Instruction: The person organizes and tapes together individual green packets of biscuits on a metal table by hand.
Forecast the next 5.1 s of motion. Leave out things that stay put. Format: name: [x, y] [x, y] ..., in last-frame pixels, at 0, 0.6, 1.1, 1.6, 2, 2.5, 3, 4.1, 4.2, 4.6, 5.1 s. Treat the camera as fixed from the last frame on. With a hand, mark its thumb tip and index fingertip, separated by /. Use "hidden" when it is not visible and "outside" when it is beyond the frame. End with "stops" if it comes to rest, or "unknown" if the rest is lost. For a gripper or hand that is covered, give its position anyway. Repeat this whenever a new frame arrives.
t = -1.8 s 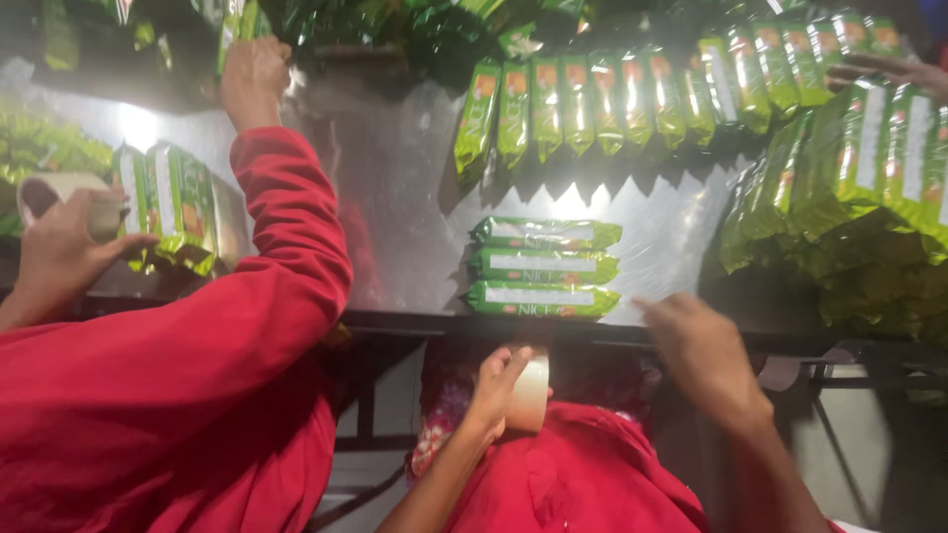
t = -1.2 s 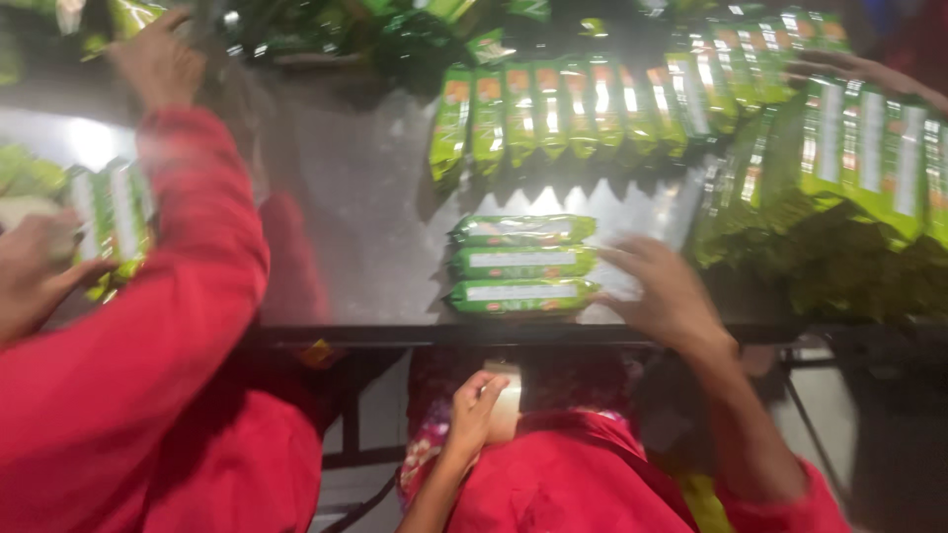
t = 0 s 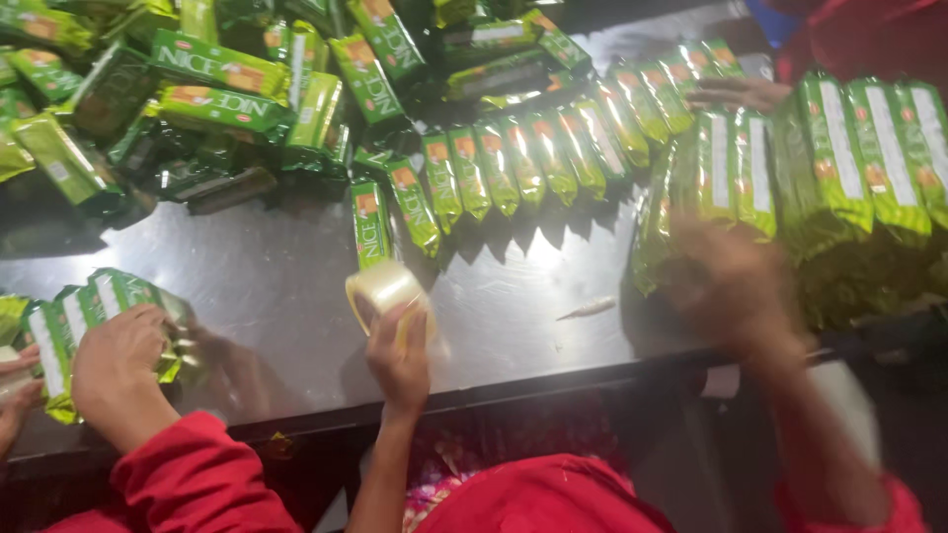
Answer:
roll of clear tape: [388, 301] [338, 267] [637, 143] [593, 241] [286, 263] [261, 397] [399, 409] [329, 350] stops
bundle of green biscuit packets: [726, 175] [726, 175] [726, 175] [674, 242] [398, 250] [233, 212] outside outside stops
large stack of taped green biscuit bundles: [844, 192] [844, 192] [844, 192] [731, 230] [493, 256] [336, 241] [117, 190] [25, 193] stops
left hand: [419, 315]/[411, 306] [357, 260]/[337, 259] [661, 186]/[671, 178] [626, 256]/[627, 250] [338, 272]/[327, 260] [323, 402]/[307, 395] [14, 254]/[18, 234] [377, 357]/[373, 348] stops
right hand: [689, 274]/[700, 242] [795, 348]/[789, 353] [843, 170]/[827, 180] [634, 261]/[624, 265] [568, 274]/[555, 277] [465, 306]/[450, 310] [269, 239]/[268, 257] [424, 296]/[365, 214] [376, 278]/[332, 202] [396, 235]/[355, 232] [438, 255]/[432, 227]

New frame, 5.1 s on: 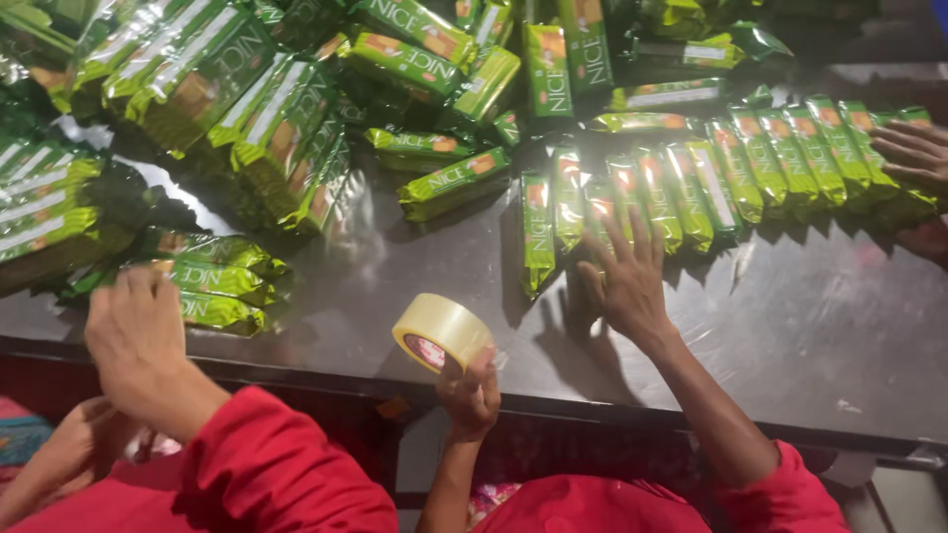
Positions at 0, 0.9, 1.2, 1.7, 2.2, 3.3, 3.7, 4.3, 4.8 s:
roll of clear tape: [443, 336] [444, 338] [452, 330] [483, 313] [560, 333] [582, 486] [624, 477] [598, 469] [587, 328]
bundle of green biscuit packets: [570, 222] [552, 233] [577, 348] [602, 354] [671, 365] [645, 359] [645, 359] [629, 358] [771, 510]
left hand: [488, 360]/[491, 348] [490, 360]/[490, 348] [474, 347]/[468, 339] [513, 329]/[512, 315] [584, 357]/[586, 343] [580, 487]/[592, 476] [630, 492]/[595, 429] [628, 504]/[615, 468] [561, 305]/[615, 325]
right hand: [577, 268]/[579, 237] [505, 233]/[532, 188] [577, 391]/[529, 338] [548, 381]/[543, 289] [623, 392]/[601, 314] [672, 417]/[675, 401] [643, 425]/[647, 413] [604, 313]/[606, 310] outside/[693, 463]

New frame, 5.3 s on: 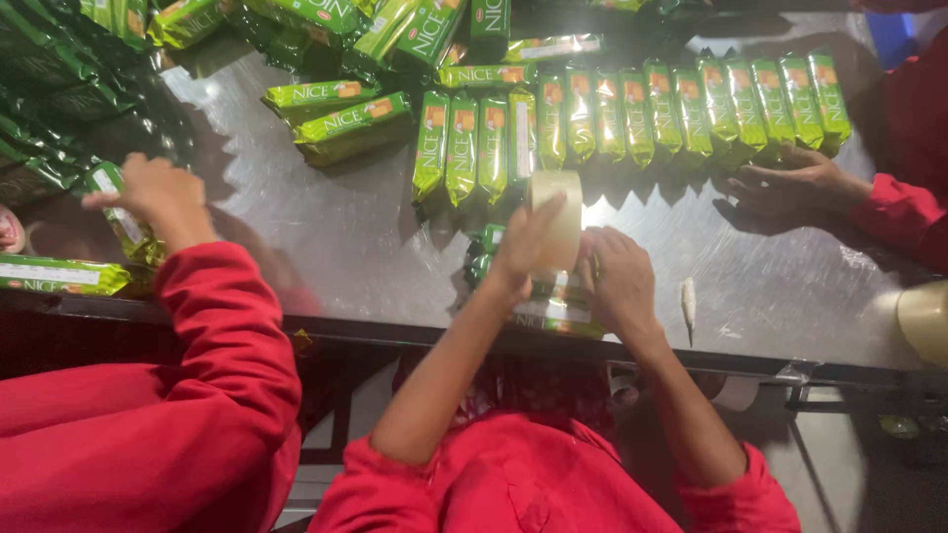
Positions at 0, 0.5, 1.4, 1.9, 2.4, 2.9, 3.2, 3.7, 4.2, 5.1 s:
roll of clear tape: [554, 221] [534, 404] [515, 400] [521, 398] [501, 404] [482, 395] [458, 366] [426, 377] [445, 379] [481, 398]
bundle of green biscuit packets: [541, 281] [545, 275] [546, 275] [546, 275] [546, 275] [598, 245] [810, 274] stops
bundle of green biscuit packets: [461, 148] [461, 148] [461, 148] [461, 148] [461, 148] [461, 148] [461, 148] [451, 151] [497, 258] [474, 240]
left hand: [562, 203]/[579, 215] [538, 383]/[518, 363] [519, 368]/[525, 373] [521, 371]/[513, 380] [511, 387]/[512, 391] [486, 385]/[489, 390] [462, 376]/[470, 378] [430, 379]/[437, 377] [446, 386]/[453, 383] [479, 403]/[485, 391]
right hand: [581, 265]/[580, 259] [605, 262]/[600, 236] [579, 358]/[558, 339] [553, 373]/[531, 352] [600, 314]/[602, 269] [604, 288]/[603, 208] [743, 268]/[808, 236] [414, 177]/[452, 107] [520, 271]/[484, 199] [498, 293]/[466, 232]

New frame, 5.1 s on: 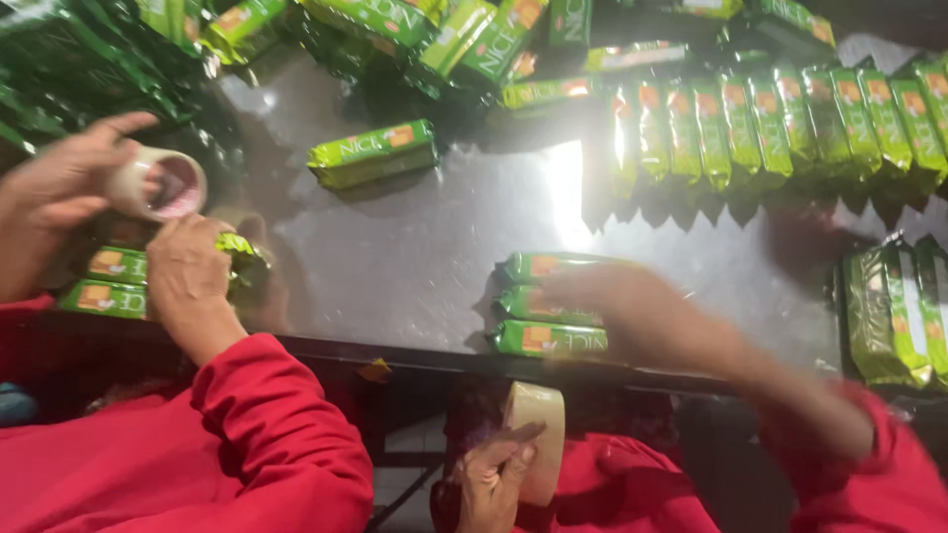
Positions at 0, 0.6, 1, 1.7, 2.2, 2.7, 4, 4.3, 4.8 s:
roll of clear tape: [533, 441] [547, 436] [545, 427] [578, 211] [580, 373] [550, 447] [513, 454] [528, 438] [563, 442]
small white-handled knife: [700, 379] [700, 379] [700, 379] [700, 379] [700, 379] [656, 381] [795, 361] stops
bundle of green biscuit packets: [560, 306] [561, 317] [565, 317] [584, 309] [556, 315] [562, 314] [568, 301] [726, 252] outside
left hand: [532, 447]/[537, 433] [572, 463]/[524, 407] [573, 464]/[574, 435] [578, 167]/[612, 182] [570, 383]/[581, 374] [553, 419]/[555, 404] [517, 436]/[522, 443] [532, 438]/[538, 444] [563, 457]/[567, 466]
right hand: [562, 341]/[531, 278] [570, 255]/[568, 249] [547, 294]/[565, 289] [574, 370]/[538, 324] [599, 291]/[604, 294] [665, 366]/[663, 366] [557, 351]/[549, 254] [681, 295]/[711, 232] [673, 300]/[676, 265]

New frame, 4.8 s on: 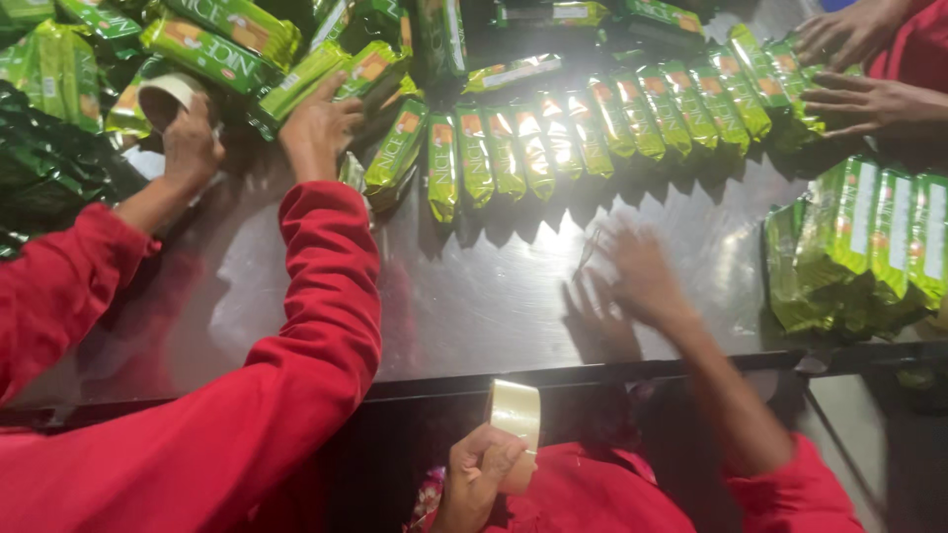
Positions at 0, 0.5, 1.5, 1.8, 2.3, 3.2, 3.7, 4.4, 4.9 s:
roll of clear tape: [512, 434] [500, 439] [490, 450] [516, 466] [508, 468] [519, 435] [520, 414] [500, 226] [513, 416]
bundle of green biscuit packets: [476, 158] [434, 182] [506, 320] [502, 322] [496, 324] [502, 315] [503, 335] [483, 285] [486, 317]
left hand: [514, 448]/[521, 456] [504, 457]/[507, 463] [491, 462]/[499, 470] [519, 475]/[527, 482] [513, 475]/[521, 480] [543, 451]/[485, 402] [550, 450]/[549, 422] [501, 203]/[518, 207] [515, 413]/[515, 388]
right hand: [598, 274]/[594, 241] [413, 196]/[447, 133] [535, 351]/[482, 272] [487, 317]/[473, 262] [476, 321]/[459, 258] [501, 241]/[502, 232] [498, 330]/[499, 302] [498, 327]/[512, 305] [532, 273]/[527, 266]

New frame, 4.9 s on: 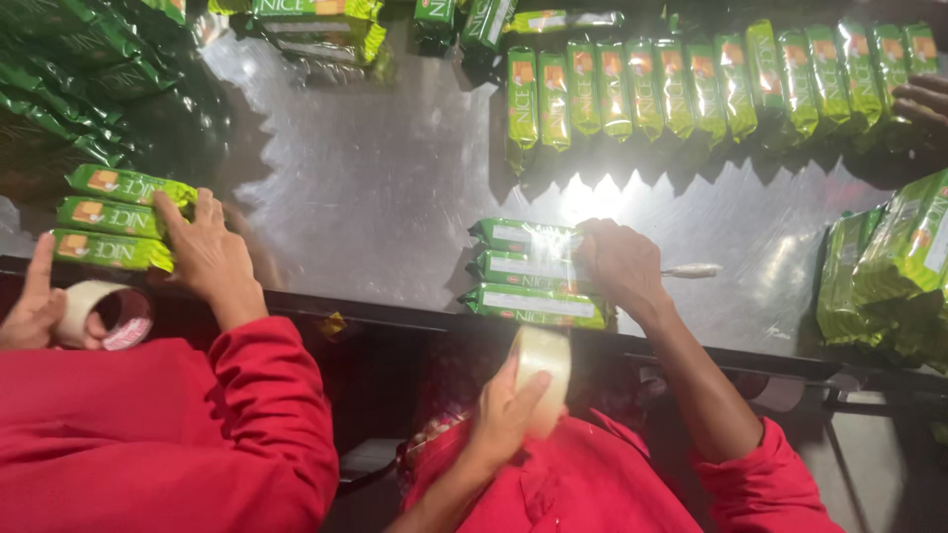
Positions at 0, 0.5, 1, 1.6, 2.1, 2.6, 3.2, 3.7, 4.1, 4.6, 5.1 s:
roll of clear tape: [539, 379] [522, 394] [511, 399] [501, 391] [502, 398] [516, 398] [535, 415] [535, 425] [532, 413] [540, 397] [537, 397]
bundle of green biscuit packets: [536, 274] [546, 266] [546, 266] [549, 241] [810, 253] [823, 267] stops
bundle of green biscuit packets: [552, 96] [552, 96] [552, 96] [552, 96] [552, 96] [561, 103] [545, 267] [557, 282] [544, 272] [543, 269] [550, 279]
left hand: [542, 376]/[545, 352] [529, 373]/[531, 363] [512, 369]/[517, 370] [503, 370]/[505, 374] [507, 376]/[511, 381] [521, 396]/[526, 399] [541, 421]/[544, 423] [541, 427]/[543, 430] [529, 411]/[540, 406] [552, 416]/[503, 357] [561, 431]/[566, 408]
right hand: [585, 241]/[579, 233] [681, 267]/[678, 254] [576, 350]/[563, 331] [553, 302]/[515, 218] [747, 246]/[822, 230] [509, 111]/[558, 64] [563, 329]/[521, 258] [540, 323]/[512, 246] [546, 342]/[536, 271] [589, 218]/[592, 213] [533, 255]/[548, 256]

